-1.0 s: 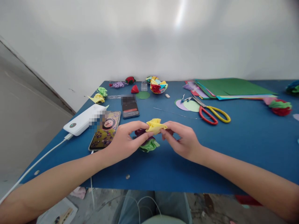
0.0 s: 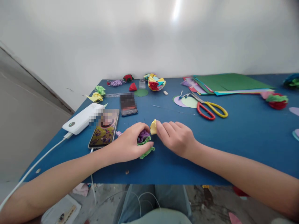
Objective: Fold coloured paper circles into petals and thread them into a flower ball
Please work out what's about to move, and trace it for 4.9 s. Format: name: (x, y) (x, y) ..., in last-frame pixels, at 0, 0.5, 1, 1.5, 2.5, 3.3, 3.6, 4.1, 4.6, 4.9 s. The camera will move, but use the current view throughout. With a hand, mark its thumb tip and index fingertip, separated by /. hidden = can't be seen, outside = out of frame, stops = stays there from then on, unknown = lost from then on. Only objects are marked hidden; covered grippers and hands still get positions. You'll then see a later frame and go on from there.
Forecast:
yellow folded paper petal: (154, 128) (156, 124) (155, 124) (157, 124) (155, 127) (150, 127) (147, 127) (148, 126) (148, 128) (149, 132)
purple, green and blue paper petal cluster: (145, 142) (145, 138) (148, 141) (150, 138) (151, 145) (152, 145) (153, 146) (153, 144) (152, 149) (155, 152)
left hand: (153, 143)/(152, 135) (151, 131)/(150, 126) (155, 140)/(154, 120) (148, 139)/(155, 133) (148, 143)/(152, 140) (146, 140)/(147, 138) (147, 140)/(148, 139) (149, 138)/(149, 132) (148, 144)/(152, 141) (147, 144)/(154, 140)
right hand: (159, 129)/(157, 123) (160, 134)/(158, 134) (156, 138)/(158, 135) (156, 139)/(154, 136) (156, 146)/(158, 140) (161, 142)/(154, 140) (158, 140)/(154, 138) (156, 138)/(154, 133) (159, 143)/(155, 142) (159, 145)/(155, 143)

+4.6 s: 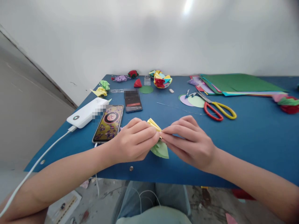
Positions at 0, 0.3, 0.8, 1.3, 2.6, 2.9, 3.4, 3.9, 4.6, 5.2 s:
yellow folded paper petal: (155, 125) (156, 129) (158, 125) (158, 125) (159, 123) (158, 125) (159, 121) (160, 124) (160, 126) (162, 124)
purple, green and blue paper petal cluster: (159, 147) (162, 150) (164, 146) (161, 146) (162, 142) (154, 137) (156, 135) (152, 135) (149, 136) (149, 134)
left hand: (154, 141)/(159, 138) (153, 141)/(161, 138) (156, 140)/(158, 137) (158, 137)/(160, 140) (158, 138)/(159, 138) (158, 148)/(160, 144) (168, 143)/(168, 122) (167, 144)/(165, 129) (168, 145)/(167, 132) (162, 136)/(167, 125)
right hand: (166, 141)/(162, 140) (166, 143)/(162, 141) (169, 137)/(166, 136) (167, 146)/(162, 140) (166, 142)/(165, 138) (165, 141)/(166, 141) (170, 135)/(167, 134) (174, 144)/(171, 146) (176, 141)/(172, 132) (174, 137)/(168, 114)

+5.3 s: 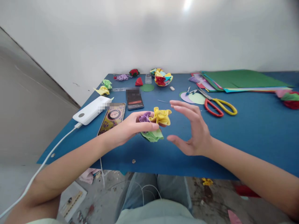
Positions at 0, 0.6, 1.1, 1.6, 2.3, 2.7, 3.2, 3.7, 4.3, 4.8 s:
yellow folded paper petal: (161, 116) (160, 116) (161, 120) (162, 121) (159, 123) (159, 125) (162, 133) (162, 136) (159, 130) (156, 126)
purple, green and blue paper petal cluster: (149, 127) (151, 127) (153, 129) (158, 134) (158, 140) (162, 143) (165, 145) (166, 146) (163, 150) (164, 146)
left hand: (161, 127)/(166, 119) (161, 127)/(166, 118) (162, 131)/(169, 121) (159, 133)/(164, 126) (157, 133)/(161, 131) (157, 130)/(160, 129) (158, 136)/(153, 138) (158, 139)/(153, 141) (158, 138)/(148, 143) (155, 137)/(156, 135)
right hand: (168, 138)/(174, 111) (165, 134)/(167, 125) (164, 131)/(165, 126) (163, 130)/(165, 129) (164, 131)/(165, 131) (164, 132)/(164, 131) (166, 135)/(160, 135) (167, 138)/(162, 137) (163, 140)/(163, 140) (163, 137)/(163, 136)

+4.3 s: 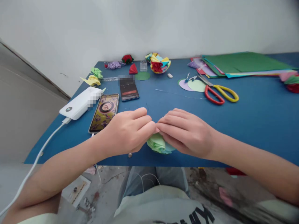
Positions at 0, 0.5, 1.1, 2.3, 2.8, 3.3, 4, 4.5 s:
yellow folded paper petal: (155, 122) (151, 117) (154, 111) (157, 109) (163, 104) (161, 110) (161, 106) (161, 107)
purple, green and blue paper petal cluster: (159, 143) (161, 139) (162, 131) (162, 120) (157, 119) (157, 126) (156, 122) (157, 124)
left hand: (154, 131)/(143, 136) (151, 130)/(152, 127) (152, 125)/(155, 122) (157, 126)/(154, 126) (152, 113)/(144, 111) (161, 125)/(153, 104) (157, 121)/(154, 111) (159, 122)/(157, 115)
right hand: (160, 132)/(160, 133) (160, 129)/(160, 128) (164, 128)/(160, 125) (161, 130)/(161, 125) (165, 119)/(168, 119) (166, 126)/(169, 125) (162, 120)/(165, 120) (161, 121)/(164, 120)

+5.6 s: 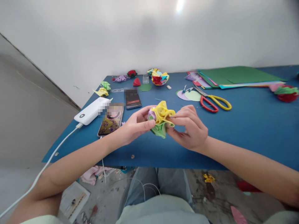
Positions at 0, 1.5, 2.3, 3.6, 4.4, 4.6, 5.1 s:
yellow folded paper petal: (163, 114) (163, 148) (155, 148) (163, 145) (162, 143) (164, 143) (161, 143)
purple, green and blue paper petal cluster: (157, 125) (151, 136) (152, 132) (156, 132) (158, 131) (155, 139) (157, 127)
left hand: (158, 124)/(163, 110) (153, 148)/(163, 118) (159, 136)/(157, 136) (156, 132)/(155, 136) (153, 134)/(151, 138) (153, 135)/(149, 140) (156, 131)/(151, 137)
right hand: (167, 123)/(170, 124) (161, 139)/(156, 129) (161, 138)/(162, 139) (163, 132)/(160, 133) (166, 132)/(158, 133) (164, 134)/(158, 136) (162, 133)/(159, 134)

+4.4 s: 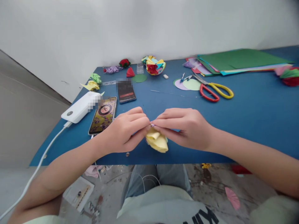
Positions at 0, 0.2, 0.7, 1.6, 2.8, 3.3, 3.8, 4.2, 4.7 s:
yellow folded paper petal: (157, 140) (160, 141) (157, 140) (155, 117) (154, 126) (156, 125) (155, 123) (155, 121) (152, 117)
purple, green and blue paper petal cluster: (152, 126) (150, 136) (152, 123) (154, 105) (154, 105) (155, 105) (157, 103) (159, 102) (156, 99)
left hand: (147, 130)/(145, 135) (147, 132)/(143, 138) (151, 127)/(146, 133) (151, 107)/(147, 112) (151, 115)/(147, 118) (151, 117)/(149, 118) (150, 116)/(149, 118) (151, 119)/(150, 119) (152, 113)/(149, 108)
right hand: (161, 128)/(153, 129) (159, 130)/(153, 133) (158, 128)/(154, 129) (158, 110)/(158, 110) (158, 117)/(156, 117) (158, 117)/(155, 117) (158, 116)/(154, 115) (159, 115)/(154, 114) (160, 111)/(156, 111)

